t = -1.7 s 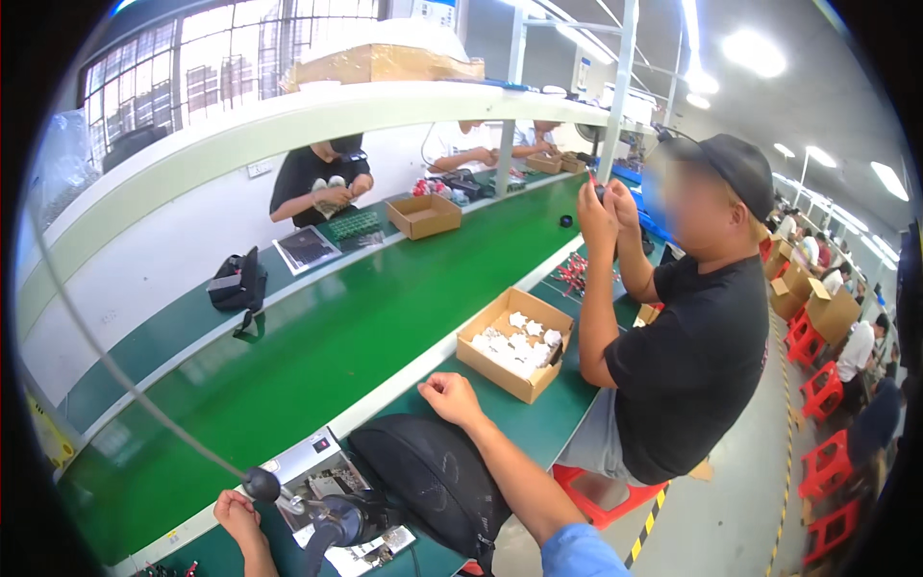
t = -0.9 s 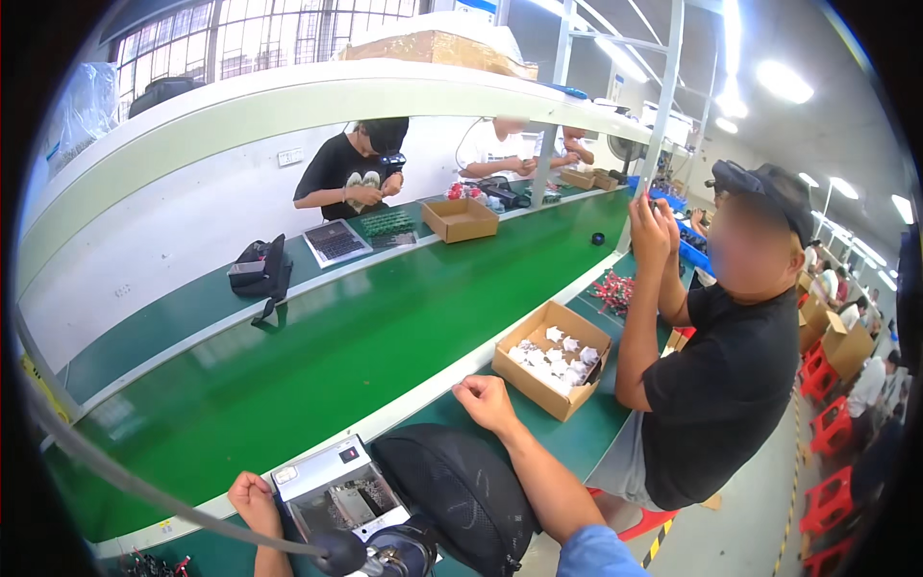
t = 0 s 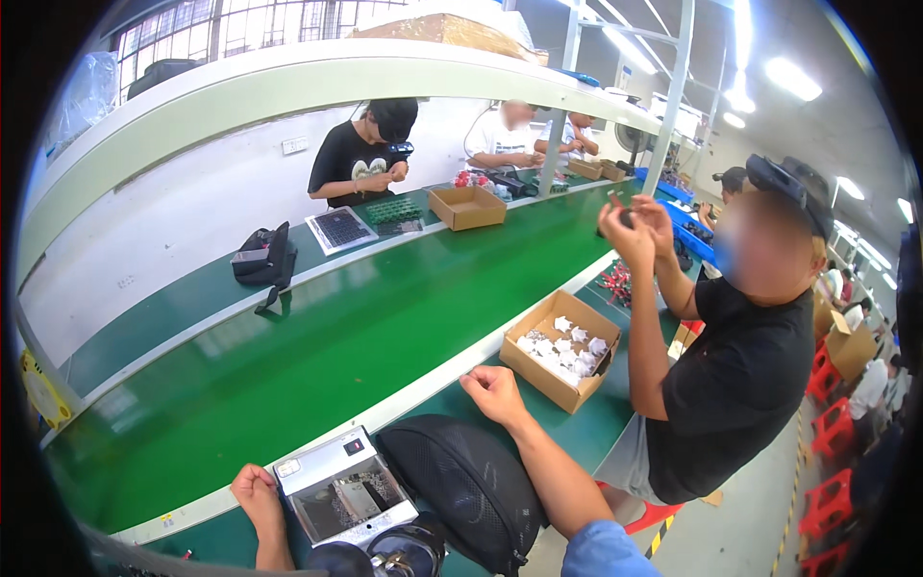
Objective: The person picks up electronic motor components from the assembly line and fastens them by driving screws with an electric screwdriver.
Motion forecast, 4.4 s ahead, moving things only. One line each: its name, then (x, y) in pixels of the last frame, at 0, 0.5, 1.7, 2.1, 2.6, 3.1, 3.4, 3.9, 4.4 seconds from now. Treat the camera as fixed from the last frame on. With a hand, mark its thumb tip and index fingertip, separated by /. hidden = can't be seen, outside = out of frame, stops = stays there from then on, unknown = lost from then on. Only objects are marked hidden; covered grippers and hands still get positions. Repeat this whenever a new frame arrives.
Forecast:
black electric screwdriver: (405, 554) (405, 554) (405, 554) (405, 554) (405, 554) (405, 554) (412, 512) (428, 565) (456, 573)
left hand: (259, 478)/(268, 483) (258, 478)/(266, 484) (259, 480)/(267, 484) (259, 481)/(267, 485) (263, 480)/(273, 485) (170, 499)/(180, 488) outside/(261, 564) outside/(358, 532) outside

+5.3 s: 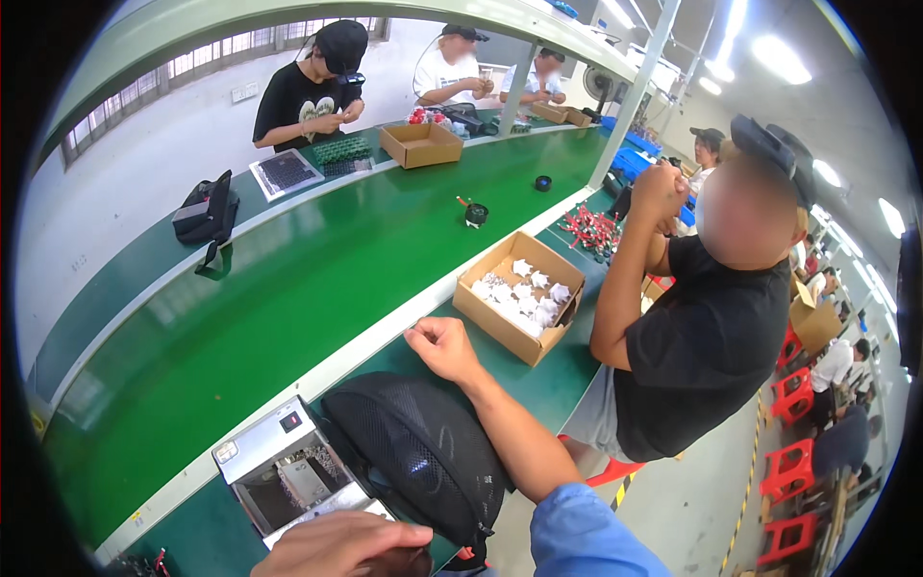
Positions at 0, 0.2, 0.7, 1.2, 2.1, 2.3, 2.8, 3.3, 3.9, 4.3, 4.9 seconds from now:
black round motor component with red wires: (476, 213) (476, 213) (476, 213) (476, 213) (476, 213) (476, 213) (476, 213) (476, 213) (445, 229) (430, 237) (407, 234)
black electric screwdriver: (398, 561) (394, 557) (370, 544) stops
left hand: outside/(409, 532) outside/(417, 518) (190, 511)/(147, 421) (140, 375)/(149, 372) (207, 400)/(218, 406) (206, 402)/(215, 408) (213, 399)/(222, 403) (215, 395)/(225, 399) (221, 397)/(230, 401) stops
right hand: (410, 332)/(422, 346) (409, 332)/(422, 345) (401, 335)/(412, 346) (400, 346)/(408, 357) (404, 343)/(413, 354) (403, 342)/(413, 353) (404, 339)/(407, 341) (410, 335)/(410, 331) (423, 244)/(441, 220) (423, 250)/(449, 227) (402, 249)/(408, 231)

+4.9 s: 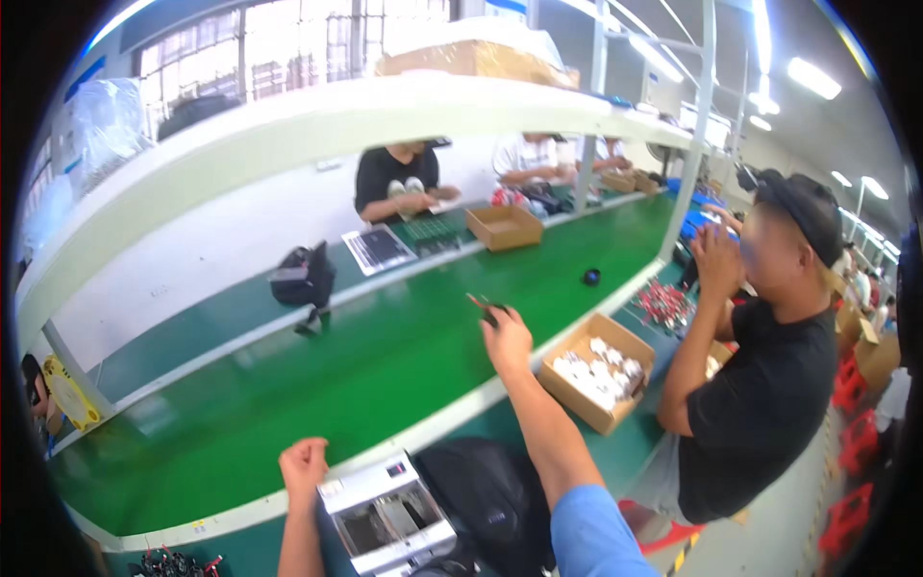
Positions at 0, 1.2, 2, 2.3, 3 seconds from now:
black round motor component with red wires: (495, 314) outside outside outside outside
black electric screwdriver: (444, 570) (444, 570) (444, 570) (444, 570) (577, 567)
left hand: (316, 438)/(324, 443) outside outside outside outside
right hand: (487, 325)/(493, 309) outside outside outside/(513, 512) outside/(561, 514)

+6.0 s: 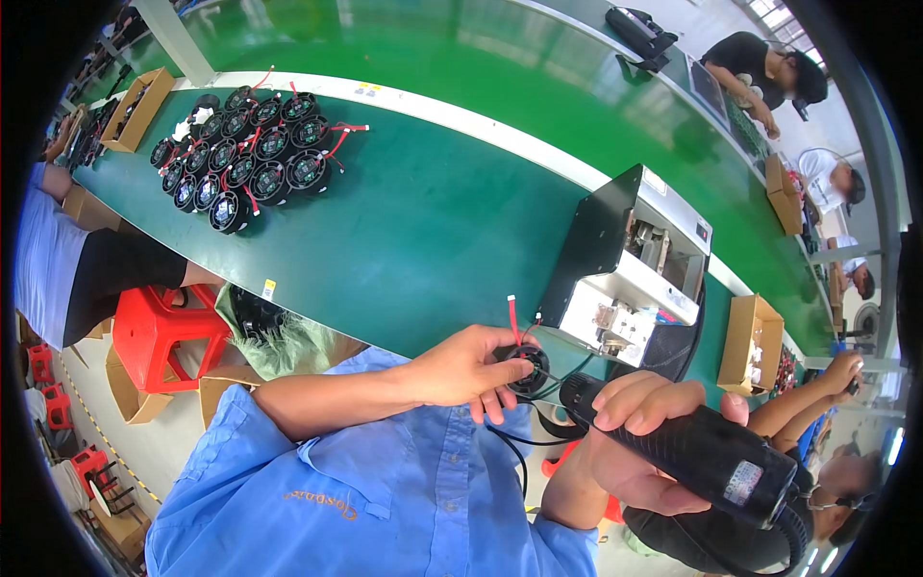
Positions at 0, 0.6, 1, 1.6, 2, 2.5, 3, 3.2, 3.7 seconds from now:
black round motor component with red wires: hidden (513, 369) (492, 349) (450, 369) (477, 337) (514, 377) (523, 381) stops
black electric screwdriver: (685, 440) (664, 443) (714, 448) (740, 432) (762, 376) (698, 482) (680, 477) stops
right hand: (705, 522)/(739, 392) (675, 504)/(681, 384) (742, 508)/(770, 391) (758, 490)/(781, 385) (775, 442)/(779, 310) (709, 555)/(764, 430) (691, 554)/(745, 434) stops

